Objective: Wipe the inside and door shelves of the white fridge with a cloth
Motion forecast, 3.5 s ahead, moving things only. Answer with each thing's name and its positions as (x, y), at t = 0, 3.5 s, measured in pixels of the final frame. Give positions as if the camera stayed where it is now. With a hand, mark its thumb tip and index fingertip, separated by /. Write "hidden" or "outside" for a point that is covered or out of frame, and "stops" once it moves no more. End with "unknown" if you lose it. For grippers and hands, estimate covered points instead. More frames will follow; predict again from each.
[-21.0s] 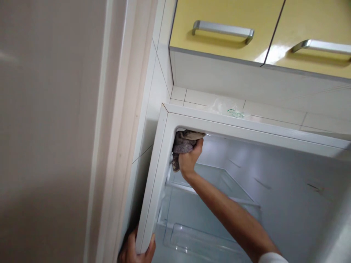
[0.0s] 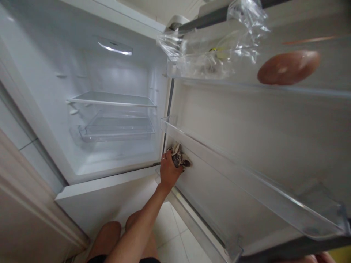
grey and beige cloth: (179, 156) (178, 218)
left hand: (180, 166)/(172, 152) (179, 213)/(182, 212)

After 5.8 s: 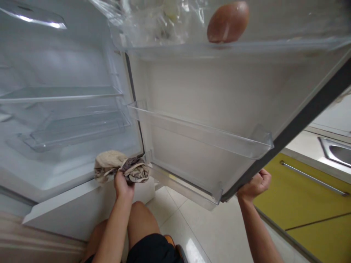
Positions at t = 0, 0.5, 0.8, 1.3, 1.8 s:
grey and beige cloth: (122, 168) (162, 172) (184, 174) (211, 189) (186, 154)

